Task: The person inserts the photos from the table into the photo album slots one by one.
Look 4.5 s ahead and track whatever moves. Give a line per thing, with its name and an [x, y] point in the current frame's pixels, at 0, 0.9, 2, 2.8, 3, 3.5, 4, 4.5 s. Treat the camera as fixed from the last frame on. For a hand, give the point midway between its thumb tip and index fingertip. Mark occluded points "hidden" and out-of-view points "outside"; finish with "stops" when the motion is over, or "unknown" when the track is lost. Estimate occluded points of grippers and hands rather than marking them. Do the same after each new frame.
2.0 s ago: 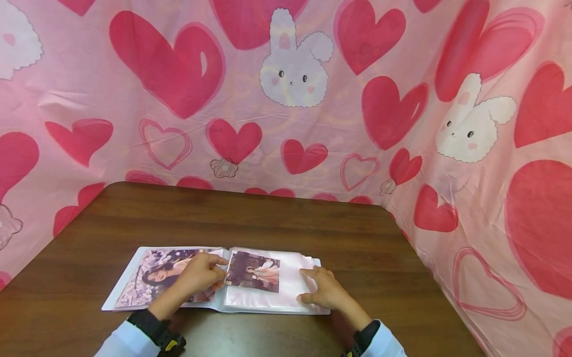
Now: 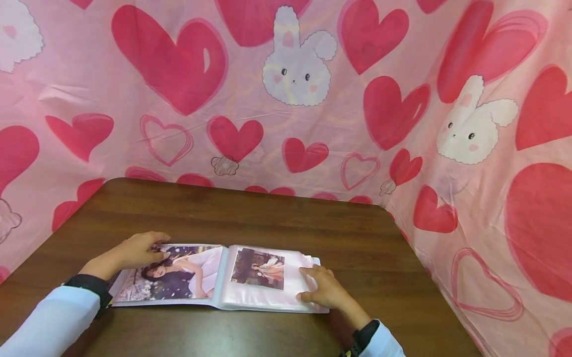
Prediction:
pale blue photo album: [223, 279] [220, 279] [219, 281] [222, 279] [223, 278] [226, 277] [238, 275] [252, 276]
left hand: [163, 252] [156, 253] [114, 262] [118, 266] [120, 261] [162, 266] [198, 265] [235, 271]
right hand: [296, 287] [295, 287] [294, 287] [312, 305] [312, 306] [316, 309] [319, 309] [323, 309]

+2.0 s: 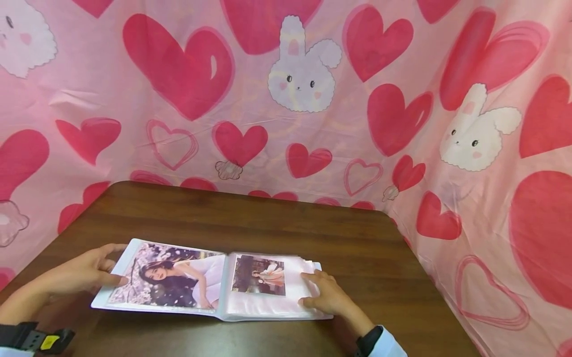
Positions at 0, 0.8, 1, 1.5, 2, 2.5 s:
pale blue photo album: [223, 286] [228, 284] [228, 282] [232, 281] [243, 280] [257, 281]
left hand: [119, 265] [123, 270] [126, 264] [167, 270] [203, 269] [240, 276]
right hand: [297, 292] [316, 311] [316, 311] [320, 315] [323, 315] [326, 315]

